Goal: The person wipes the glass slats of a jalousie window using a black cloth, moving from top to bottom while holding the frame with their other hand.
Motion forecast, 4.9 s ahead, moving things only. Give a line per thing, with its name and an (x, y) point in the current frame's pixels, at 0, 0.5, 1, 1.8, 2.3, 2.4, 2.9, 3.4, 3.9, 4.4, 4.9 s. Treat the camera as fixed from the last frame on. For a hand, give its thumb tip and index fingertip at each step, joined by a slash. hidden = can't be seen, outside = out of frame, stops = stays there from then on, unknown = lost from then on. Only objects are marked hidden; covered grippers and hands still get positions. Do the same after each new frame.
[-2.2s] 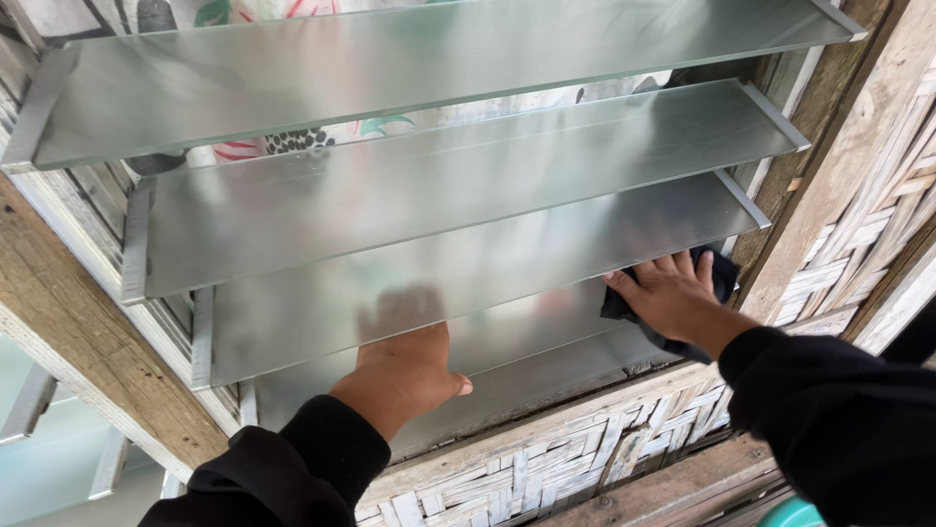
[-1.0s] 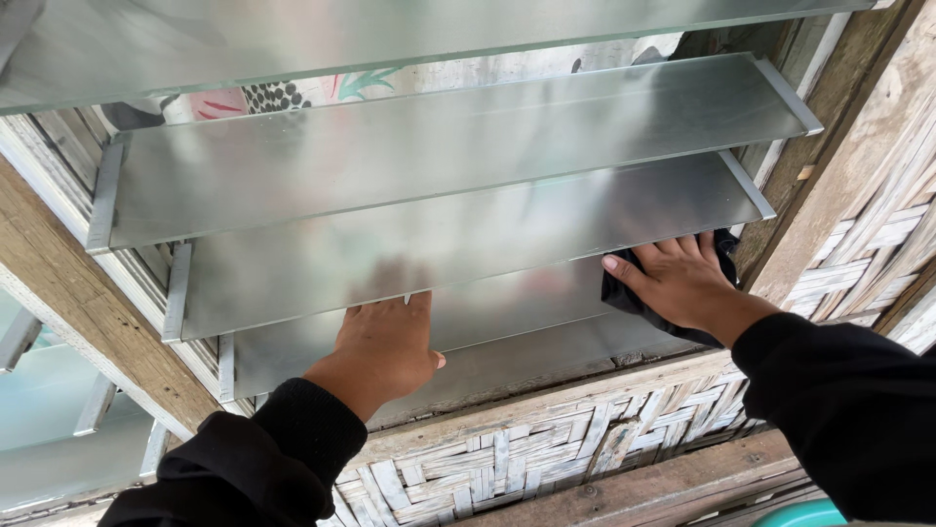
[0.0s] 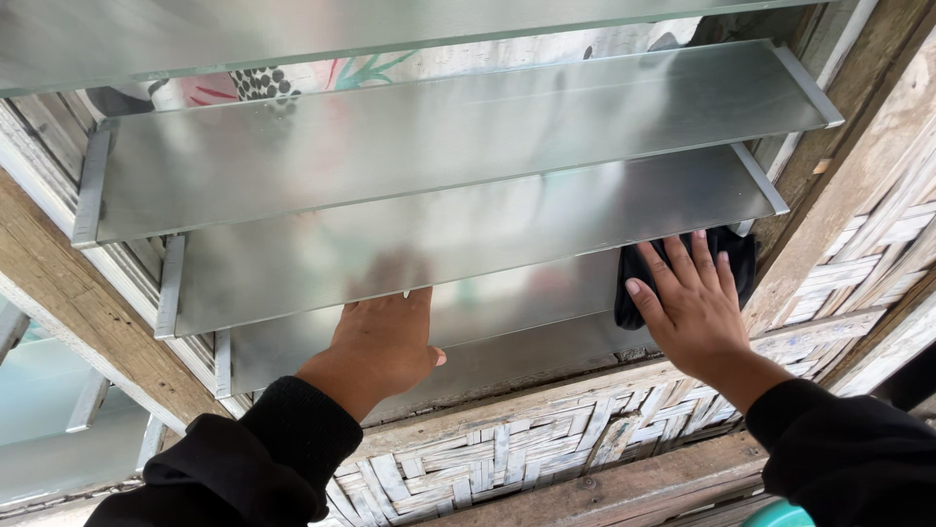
black cloth: (684, 275) (666, 281) (687, 268) (670, 287) (403, 340) (465, 324) (363, 363) (351, 344) (217, 401) (382, 441) (282, 359)
left hand: (439, 361)/(417, 276) (445, 360)/(419, 275) (435, 365)/(412, 274) (290, 386)/(304, 364) (267, 386)/(286, 361) (251, 394)/(273, 371) (114, 462)/(143, 434) outside/(19, 471) (3, 483)/(44, 448) (58, 467)/(104, 438) (35, 442)/(80, 413)
right hand: (633, 287)/(644, 236) (597, 254)/(644, 222) (631, 251)/(643, 216) (609, 259)/(649, 238) (355, 369)/(366, 310) (412, 340)/(435, 289) (294, 388)/(323, 325) (283, 350)/(314, 296) (201, 428)/(234, 389) (424, 392)/(419, 391) (298, 283)/(336, 271)

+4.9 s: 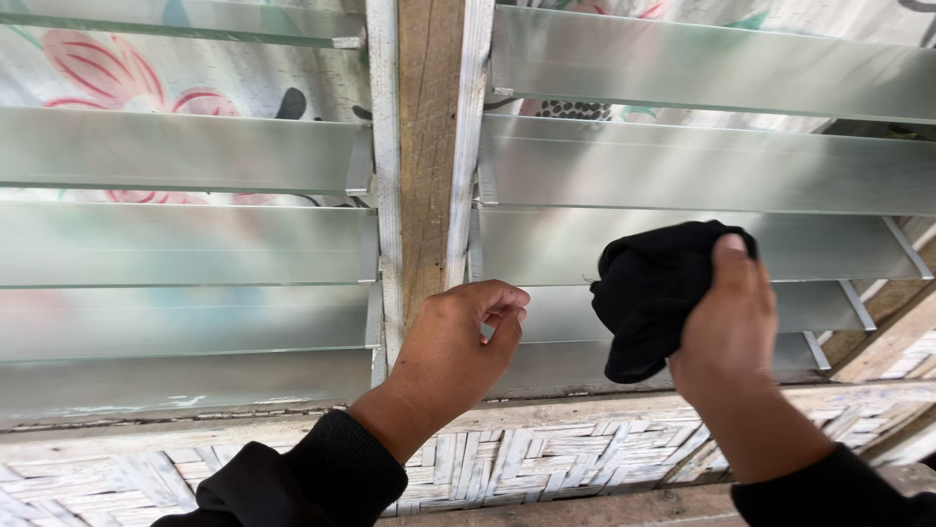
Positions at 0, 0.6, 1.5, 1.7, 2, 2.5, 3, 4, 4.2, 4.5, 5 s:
black cloth: (658, 293) (532, 235) (656, 248) (595, 250) (641, 249) (673, 247) (769, 264) (597, 262) (537, 267) (657, 258) (608, 264)
left hand: (516, 319)/(523, 307) (453, 309)/(456, 296) (491, 298)/(494, 290) (524, 294)/(528, 284) (563, 298)/(568, 286) (620, 286)/(627, 270) (561, 294)/(571, 284) (508, 297)/(518, 284) (500, 291)/(508, 281) (469, 296)/(475, 288) (523, 301)/(532, 288)
right hand: (736, 238)/(710, 237) (493, 226)/(497, 200) (610, 246)/(621, 206) (553, 255)/(563, 209) (600, 250)/(606, 205) (610, 276)/(628, 221) (711, 220)/(759, 213) (561, 262)/(565, 214) (504, 295)/(494, 235) (622, 234)/(627, 197) (575, 252)/(574, 211)

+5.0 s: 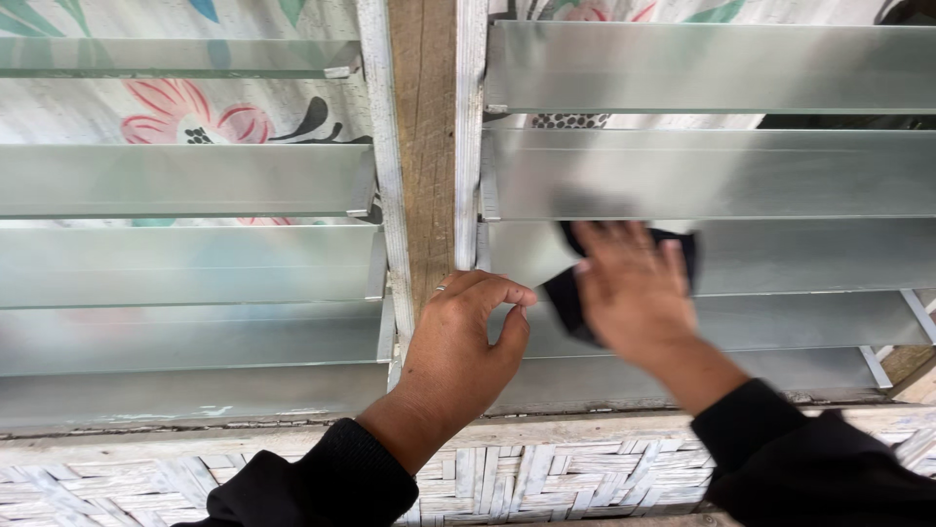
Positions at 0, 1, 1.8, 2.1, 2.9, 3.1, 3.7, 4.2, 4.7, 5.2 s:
black cloth: (622, 278) (859, 290) (911, 278) (886, 286) outside outside (819, 285) outside (924, 280) (784, 280)
left hand: (516, 317)/(526, 304) (586, 315)/(568, 203) (622, 307)/(602, 206) (627, 305)/(605, 205) (647, 292)/(619, 201) (654, 292)/(633, 191) (655, 300)/(632, 195) (649, 295)/(616, 214) (644, 295)/(615, 204) (638, 295)/(598, 217)
right hand: (585, 265)/(588, 222) (808, 239)/(842, 213) (865, 221)/(897, 195) (836, 247)/(873, 220) (904, 264)/(915, 220) (908, 250)/(913, 214) (784, 271)/(778, 224) (903, 231)/(926, 203) (881, 239)/(903, 212) (746, 259)/(763, 222)

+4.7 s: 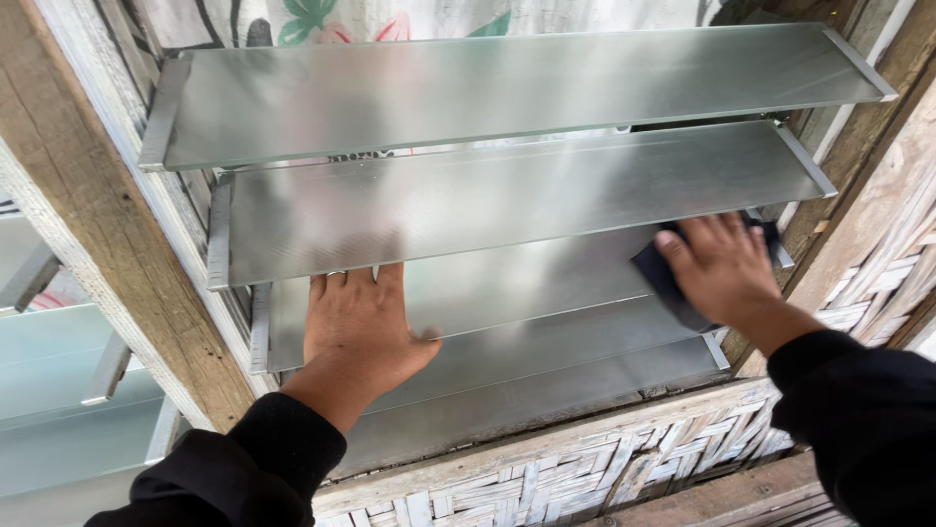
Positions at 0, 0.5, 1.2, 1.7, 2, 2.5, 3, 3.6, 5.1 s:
black cloth: (705, 268) (578, 291) (585, 289) (682, 271) (563, 296) (714, 274) (727, 275) (612, 209) (730, 198)
left hand: (434, 334)/(390, 239) (427, 336)/(377, 255) (426, 341)/(376, 252) (429, 339)/(377, 244) (429, 342)/(380, 244) (431, 346)/(379, 252) (435, 351)/(385, 250) (403, 259)/(385, 196) (394, 268)/(353, 155)
right hand: (661, 234)/(681, 205) (536, 277)/(557, 233) (542, 271)/(574, 234) (636, 220)/(677, 199) (520, 279)/(548, 237) (689, 240)/(715, 216) (806, 251)/(791, 246) (555, 175)/(574, 133) (665, 160)/(700, 123)

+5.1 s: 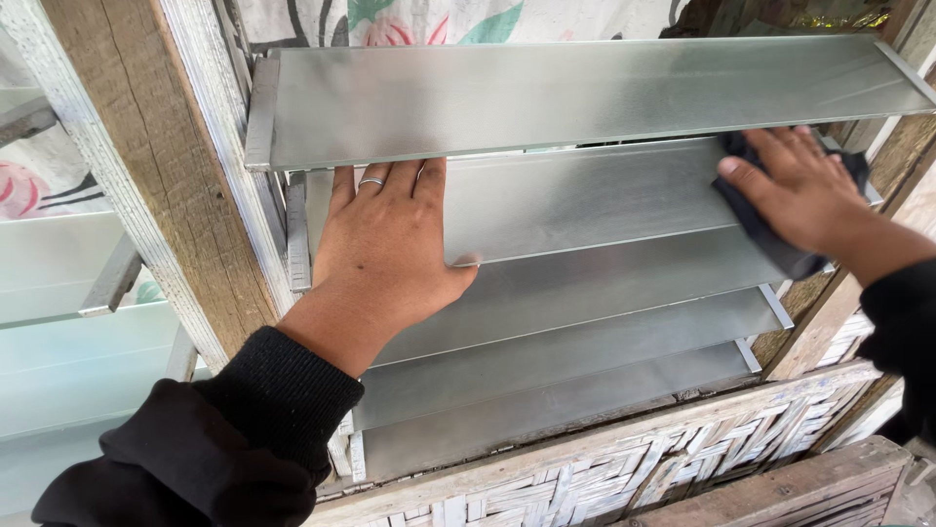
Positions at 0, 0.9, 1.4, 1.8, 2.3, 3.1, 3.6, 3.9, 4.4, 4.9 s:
black cloth: (790, 201) (716, 213) (633, 234) (736, 217) (653, 235) (669, 232) (823, 210) (856, 201) (776, 224) (852, 202)
left hand: (470, 264)/(432, 150) (469, 273)/(430, 149) (467, 279)/(430, 146) (466, 276)/(431, 149) (476, 282)/(442, 150) (506, 288)/(464, 151) (630, 273)/(600, 139) (634, 267)/(602, 134) stops
right hand: (727, 161)/(757, 126) (657, 183)/(681, 135) (579, 223)/(615, 159) (673, 188)/(705, 137) (585, 222)/(631, 158) (599, 223)/(652, 157) (755, 184)/(795, 128) (796, 175)/(826, 123) (724, 238)/(724, 161) (792, 185)/(813, 124)

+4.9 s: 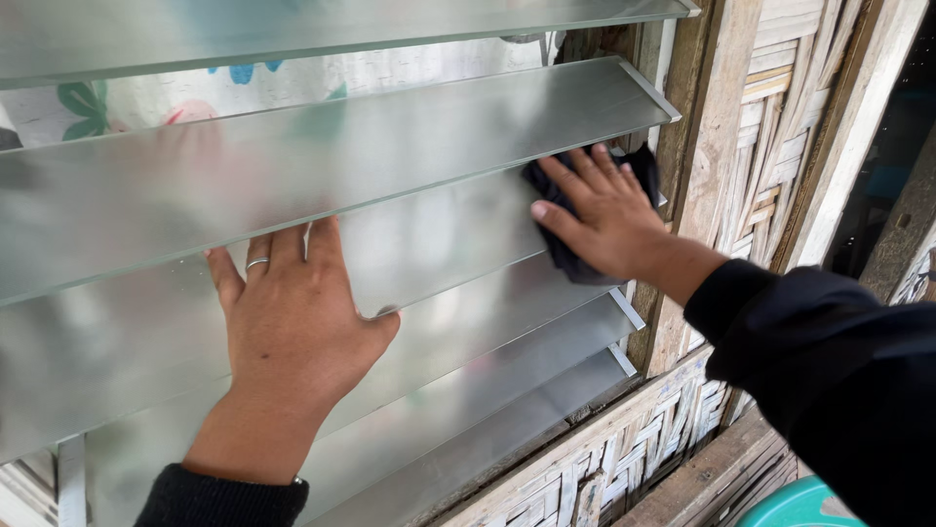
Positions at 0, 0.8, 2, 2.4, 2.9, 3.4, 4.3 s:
black cloth: (591, 212) (409, 270) (66, 407) (77, 407) (121, 382) (250, 325) (179, 375)
left hand: (393, 319)/(318, 196) (138, 419)/(52, 318) outside outside outside outside outside
right hand: (535, 207)/(546, 150) (315, 254)/(364, 188) outside outside outside/(4, 288) (133, 317)/(162, 242) (60, 368)/(79, 282)

